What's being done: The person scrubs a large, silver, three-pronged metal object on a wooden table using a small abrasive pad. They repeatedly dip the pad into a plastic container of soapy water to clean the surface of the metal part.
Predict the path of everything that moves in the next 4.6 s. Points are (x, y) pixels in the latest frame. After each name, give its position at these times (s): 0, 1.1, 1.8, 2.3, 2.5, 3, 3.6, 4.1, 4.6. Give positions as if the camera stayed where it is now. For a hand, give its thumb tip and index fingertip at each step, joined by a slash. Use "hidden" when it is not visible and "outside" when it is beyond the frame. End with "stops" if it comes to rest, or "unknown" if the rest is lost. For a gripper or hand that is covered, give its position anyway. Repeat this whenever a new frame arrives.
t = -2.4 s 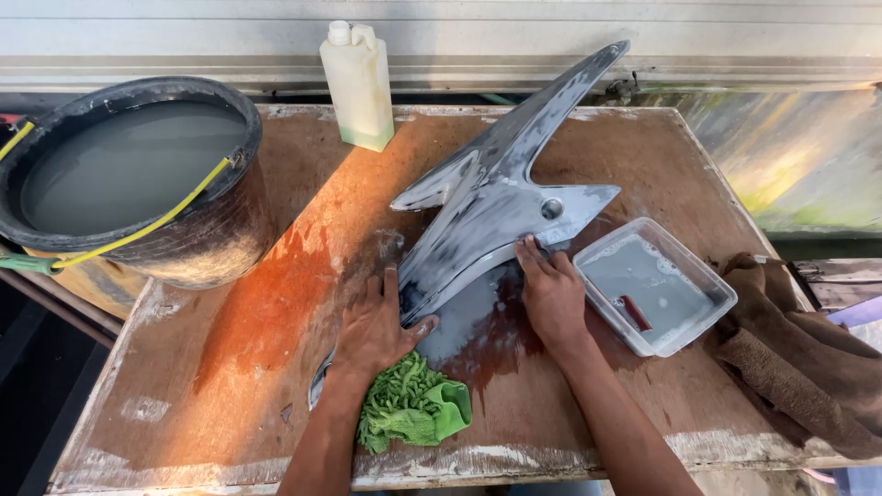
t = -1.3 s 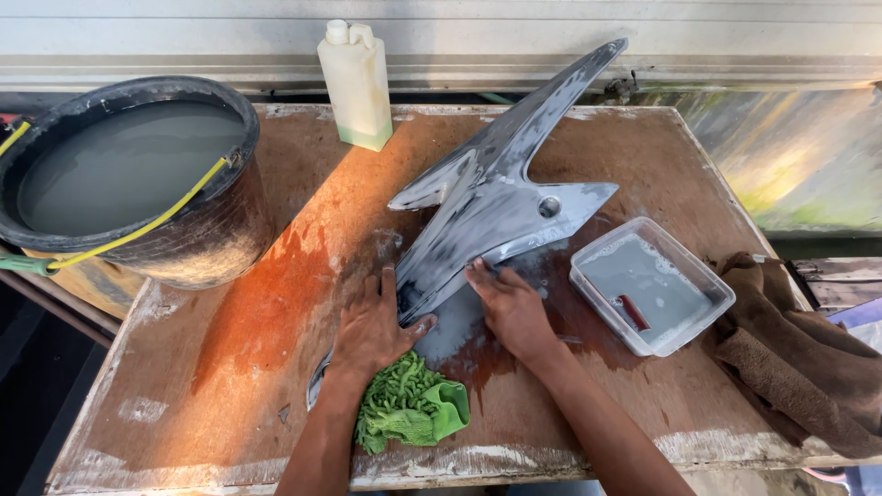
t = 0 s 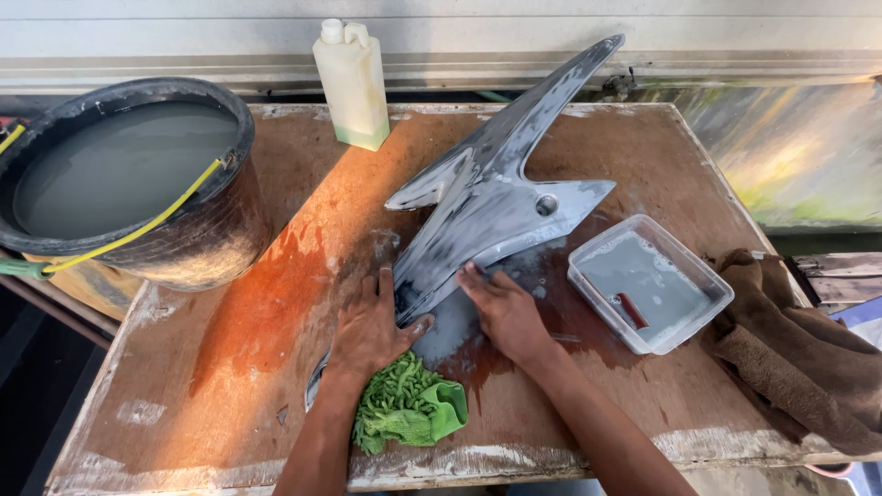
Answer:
small abrasive pad: (469, 270) (502, 254) (492, 259) (475, 266) (495, 253) (509, 249) (502, 250) (476, 269) (450, 291)
left hand: (429, 318)/(385, 271) (430, 318)/(386, 270) (428, 306)/(387, 272) (409, 292)/(385, 271) stops
right hand: (476, 294)/(453, 274) (510, 276)/(487, 257) (503, 286)/(478, 264) (482, 297)/(458, 269) (508, 277)/(484, 259) (521, 276)/(497, 253) (508, 273)/(489, 254) (488, 298)/(461, 271) (464, 329)/(434, 303)

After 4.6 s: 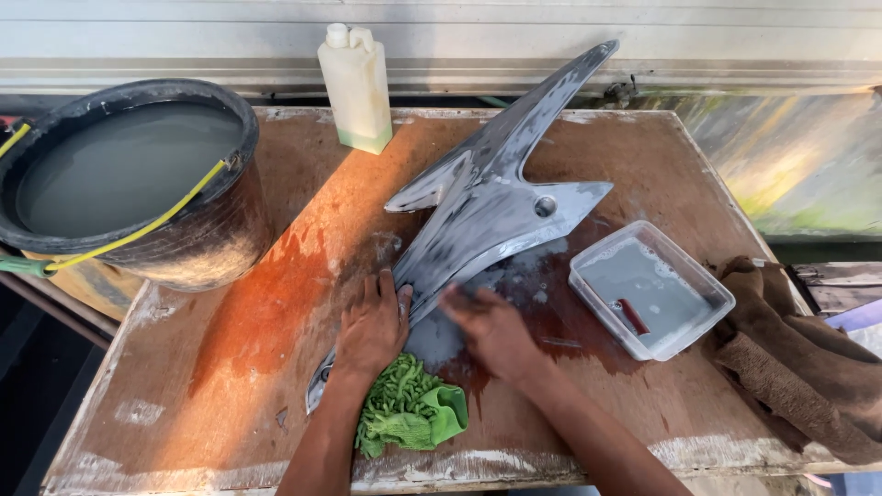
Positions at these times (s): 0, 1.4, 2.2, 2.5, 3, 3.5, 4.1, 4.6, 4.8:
small abrasive pad: (451, 292) (437, 306) (440, 298) (477, 268) (476, 266) (458, 278) (487, 256) (494, 256) (445, 292)
right hand: (464, 330)/(435, 304) (443, 313)/(434, 311) (452, 316)/(429, 310) (487, 289)/(466, 273) (484, 286)/(467, 278) (472, 295)/(450, 284) (502, 277)/(473, 258) (512, 277)/(483, 257) (467, 310)/(432, 299)

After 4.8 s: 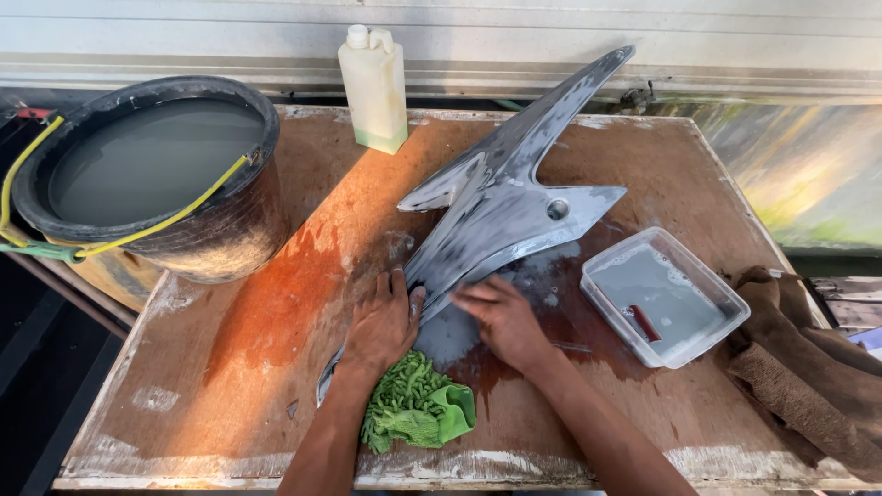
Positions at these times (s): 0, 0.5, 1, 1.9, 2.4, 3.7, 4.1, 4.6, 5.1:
small abrasive pad: (459, 292) (468, 288) (461, 295) (494, 271) (497, 269) (515, 253) (493, 266) (514, 255) (537, 246)
left hand: (420, 291)/(396, 273) (441, 318)/(395, 272) (441, 317)/(396, 272) (442, 323)/(397, 272) (441, 317)/(397, 272) stops
right hand: (481, 311)/(446, 299) (488, 309)/(458, 294) (479, 310)/(453, 303) (505, 302)/(483, 280) (503, 300)/(485, 277) (526, 274)/(504, 256) (509, 289)/(483, 268) (523, 279)/(503, 260) (540, 278)/(526, 250)

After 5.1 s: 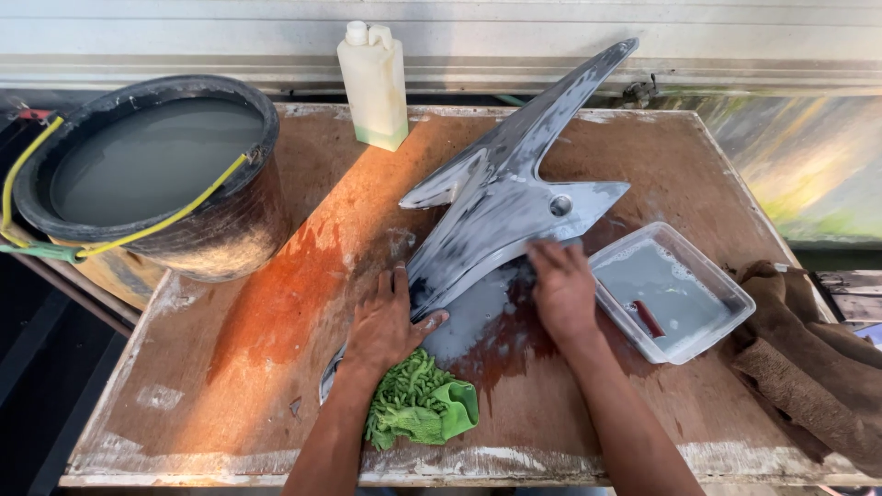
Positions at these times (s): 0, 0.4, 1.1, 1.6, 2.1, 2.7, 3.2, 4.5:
small abrasive pad: (537, 244) (489, 271) (537, 241) (519, 253) (497, 257) (504, 261) (503, 261) (474, 278)
left hand: (442, 313)/(398, 268) (441, 316)/(397, 269) (428, 293)/(399, 270) (421, 284)/(394, 270) (420, 282)/(395, 271) (420, 287)/(397, 272) stops
right hand: (541, 275)/(526, 248) (506, 295)/(479, 274) (534, 262)/(530, 239) (514, 273)/(508, 253) (491, 275)/(484, 261) (506, 282)/(494, 264) (508, 284)/(494, 264) (484, 305)/(464, 284)

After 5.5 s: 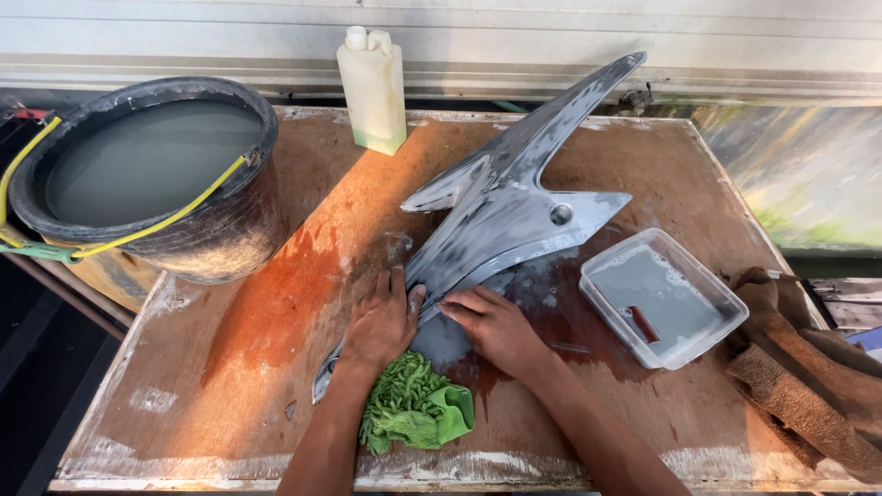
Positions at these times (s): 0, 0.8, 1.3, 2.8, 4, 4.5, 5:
small abrasive pad: (446, 300) (523, 255) (514, 253) (476, 275) (535, 246) (531, 252) (530, 253)
left hand: (420, 288)/(396, 270) (422, 290)/(398, 269) (437, 314)/(395, 270) (440, 318)/(396, 270) (441, 318)/(397, 271) (441, 318)/(398, 269) (428, 297)/(399, 271)
right hand: (459, 315)/(443, 311) (527, 275)/(513, 257) (521, 277)/(507, 256) (490, 293)/(468, 282) (537, 264)/(528, 245) (533, 271)/(522, 254) (532, 269)/(521, 255)

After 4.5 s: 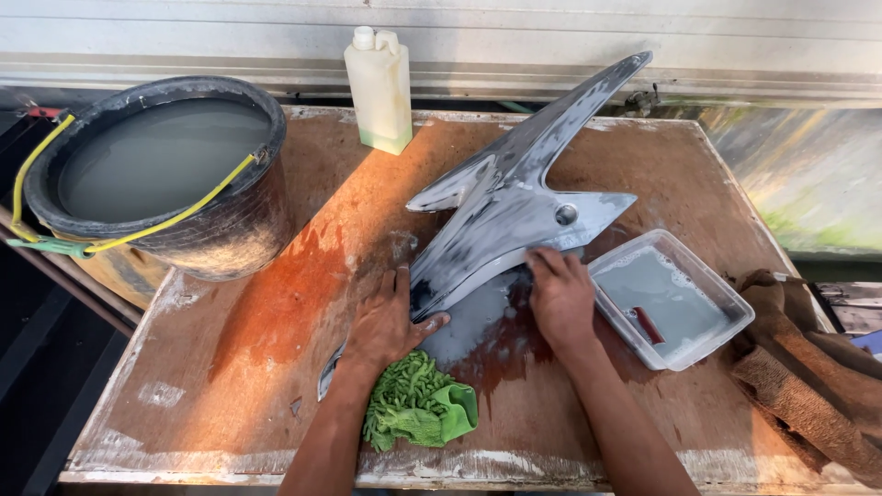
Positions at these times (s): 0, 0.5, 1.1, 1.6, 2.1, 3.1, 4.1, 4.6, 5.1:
small abrasive pad: (533, 254) (533, 254) (506, 263) (472, 280) (457, 293) (474, 279) (475, 284) (453, 301) (445, 303)
left hand: (444, 318)/(401, 269) (432, 297)/(403, 271) (423, 293)/(401, 272) (422, 291)/(401, 271) (422, 291)/(399, 270) (435, 317)/(397, 267) stops
right hand: (536, 273)/(525, 255) (535, 270)/(524, 256) (505, 288)/(495, 267) (482, 307)/(464, 289) (469, 311)/(449, 298) (480, 301)/(464, 289) (486, 317)/(465, 292) (468, 323)/(445, 306) (458, 317)/(434, 304)

